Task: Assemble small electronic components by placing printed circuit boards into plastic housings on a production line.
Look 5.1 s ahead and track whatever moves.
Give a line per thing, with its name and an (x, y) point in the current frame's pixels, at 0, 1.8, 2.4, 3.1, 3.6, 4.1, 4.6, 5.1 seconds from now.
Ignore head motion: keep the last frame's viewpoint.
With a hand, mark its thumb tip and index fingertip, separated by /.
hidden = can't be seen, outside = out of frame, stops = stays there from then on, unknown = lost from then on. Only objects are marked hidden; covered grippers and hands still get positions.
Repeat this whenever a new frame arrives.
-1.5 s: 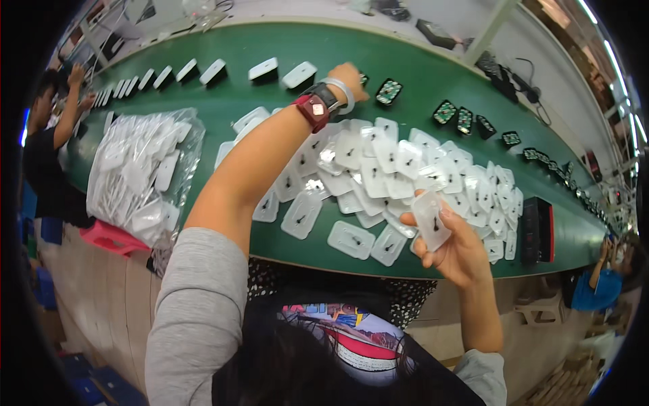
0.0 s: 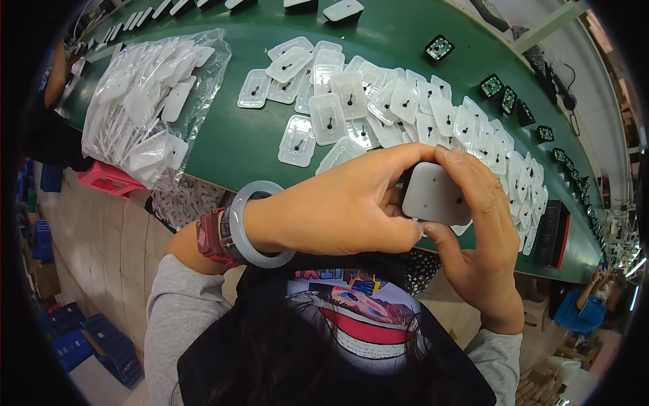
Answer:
white plastic cover: (437, 194) (387, 24) (375, 22) (384, 20) (374, 17) stops
black housing with circuit board: (409, 183) (391, 35) (379, 34) (377, 32) stops
white plastic cover: hidden hidden hidden hidden hidden (270, 66) (441, 179) (436, 201)
small black pin: hidden hidden hidden hidden hidden hidden (462, 191) (453, 203)
left hand: (411, 231)/(447, 168) (391, 20)/(389, 15) (364, 28)/(361, 23) (379, 18)/(373, 11) (177, 101)/(170, 102) (247, 68)/(260, 65) (432, 165)/(444, 161) (418, 213)/(438, 180)
right hand: (431, 224)/(440, 163) (565, 247)/(569, 239) (548, 244)/(546, 246) (558, 236)/(559, 233) (568, 239)/(566, 240) (553, 206)/(559, 198) (465, 208)/(470, 200) (464, 209)/(465, 204)

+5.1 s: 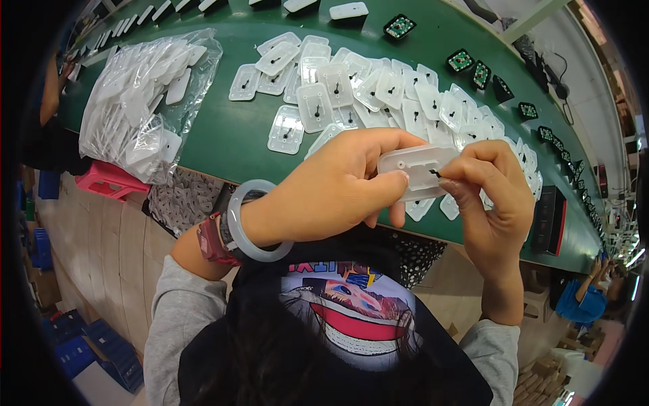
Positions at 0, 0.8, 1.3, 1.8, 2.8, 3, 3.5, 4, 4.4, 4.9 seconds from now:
white plastic cover: (418, 173) (412, 176) (419, 186) (416, 184) (405, 13) (389, 21) (383, 26) stops
black housing with circuit board: (399, 27) (399, 27) (399, 27) (399, 27) (399, 27) (399, 27) (399, 27) (387, 34) stops
small black pin: (435, 174) (423, 179) (415, 188) hidden hidden hidden hidden hidden hidden hidden
left hand: (398, 183)/(419, 153) (406, 183)/(413, 167) (393, 193)/(405, 177) (388, 200)/(402, 185) (375, 21)/(397, 3) (353, 12)/outside (364, 42)/(365, 29) (370, 35)/(369, 27) (372, 36)/(370, 30) (370, 37)/(368, 17)
right hand: (447, 179)/(447, 173) (427, 180)/(436, 166) (421, 193)/(425, 191) (417, 200)/(415, 198) (415, 28)/(398, 6) (405, 29)/(385, 11) (401, 34)/(376, 19) (388, 28)/(376, 21) (389, 22)/(376, 19) (389, 18)/(372, 16)

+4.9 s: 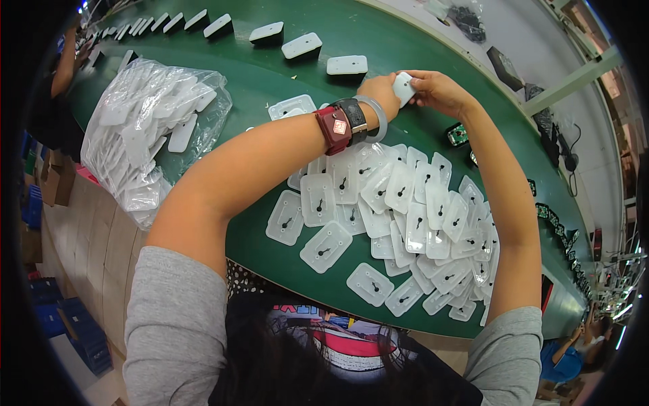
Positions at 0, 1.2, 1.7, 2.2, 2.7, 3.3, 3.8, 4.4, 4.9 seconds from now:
white plastic cover: (403, 88) (398, 81) (389, 90) stops
black housing with circuit board: (412, 100) (396, 96) (383, 105) stops
white plastic cover: hidden hidden hidden hidden (394, 258) (402, 296) (396, 287) (384, 302) (387, 295)
small black pin: hidden hidden hidden hidden (446, 261) (412, 288) (406, 290) (387, 301) (386, 294)
left hand: (390, 102)/(392, 77) (381, 88)/(378, 62) (194, 180)/(195, 161) (175, 127)/(172, 122) (373, 245)/(388, 243) (388, 306)/(408, 303) (393, 299)/(401, 290) (359, 320)/(381, 280) (361, 311)/(378, 283)
right hand: (413, 84)/(397, 77) (524, 316)/(524, 312) (540, 293)/(542, 291) (553, 296)/(553, 290) (457, 277)/(460, 271) (427, 298)/(420, 295) (418, 307)/(419, 296) (389, 309)/(395, 305) (392, 301)/(390, 292)

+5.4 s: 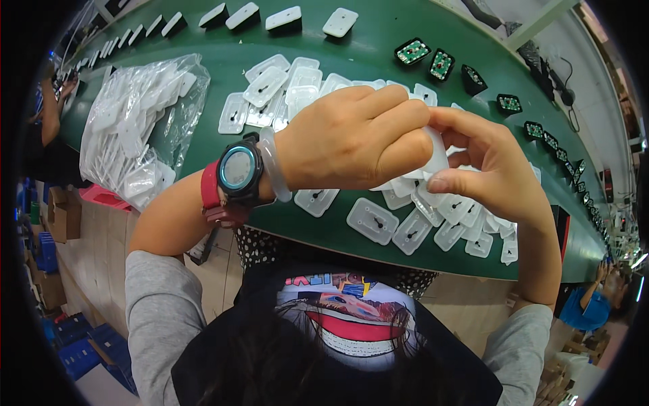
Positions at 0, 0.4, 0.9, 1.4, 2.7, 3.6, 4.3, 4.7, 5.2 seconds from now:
white plastic cover: (434, 154) (461, 52) (403, 45) (402, 47) (395, 42) (382, 31) stops
black housing with circuit board: (412, 52) (412, 52) (412, 52) (402, 59) (398, 56) (377, 48) stops
left hand: (399, 140)/(405, 138) (373, 74)/(383, 36) (377, 75)/(370, 54) (394, 62)/(391, 56) (385, 58)/(382, 50) (355, 32)/(345, 13) (191, 78)/(192, 66) (181, 92)/(177, 92) (306, 90)/(322, 91)
right hand: (432, 178)/(419, 124) (467, 84)/(460, 46) (431, 56)/(406, 41) (425, 56)/(404, 43) (399, 40)/(389, 29) (547, 249)/(548, 243) (560, 236)/(560, 234) (564, 228)/(562, 228) (474, 163)/(476, 158)

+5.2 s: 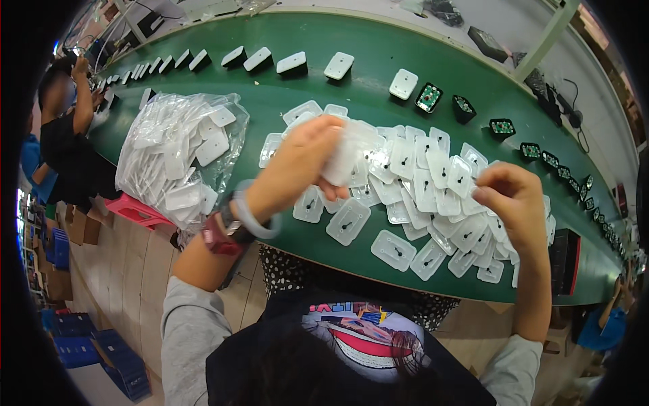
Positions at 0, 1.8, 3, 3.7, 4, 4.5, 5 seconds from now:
white plastic cover: (343, 154) (427, 197) (418, 92) (412, 93) (411, 94) (409, 86) (402, 82)
black housing with circuit board: (429, 98) (429, 98) (429, 98) (429, 98) (425, 95) (419, 92) (408, 95)
left hand: (339, 136)/(351, 136) (409, 211)/(419, 186) (372, 126)/(376, 110) (384, 125)/(386, 116) (404, 122)/(409, 113) (407, 118)/(408, 117) (399, 111)/(404, 109)
right hand: (480, 194)/(481, 189) (428, 201)/(430, 200) (437, 94)/(414, 80) (432, 95)/(409, 85) (429, 96)/(408, 86) (413, 88)/(405, 83) (489, 127)/(482, 108)

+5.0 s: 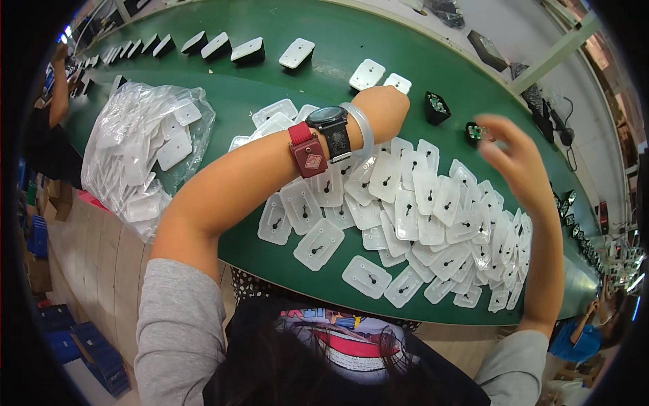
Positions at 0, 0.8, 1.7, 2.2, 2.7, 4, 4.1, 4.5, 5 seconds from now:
black housing with circuit board: (402, 102) (380, 104) stops
small black pin: hidden hidden hidden (452, 217) (450, 219) (412, 219) (409, 219) (416, 222) (410, 228)
left hand: (389, 117)/(395, 115) (358, 128)/(373, 113) (193, 111)/(192, 108) (399, 221)/(400, 219) (412, 238)/(419, 189) (396, 250)/(409, 196) (396, 248)/(408, 197) (406, 235)/(406, 200) (396, 241)/(404, 202)
right hand: (489, 150)/(483, 127) (537, 295)/(538, 294) (548, 262)/(549, 258) (450, 235)/(453, 225) (452, 230)/(458, 220) (419, 231)/(422, 224) (416, 233)/(419, 226) (421, 233)/(428, 225) (418, 232)/(423, 209)

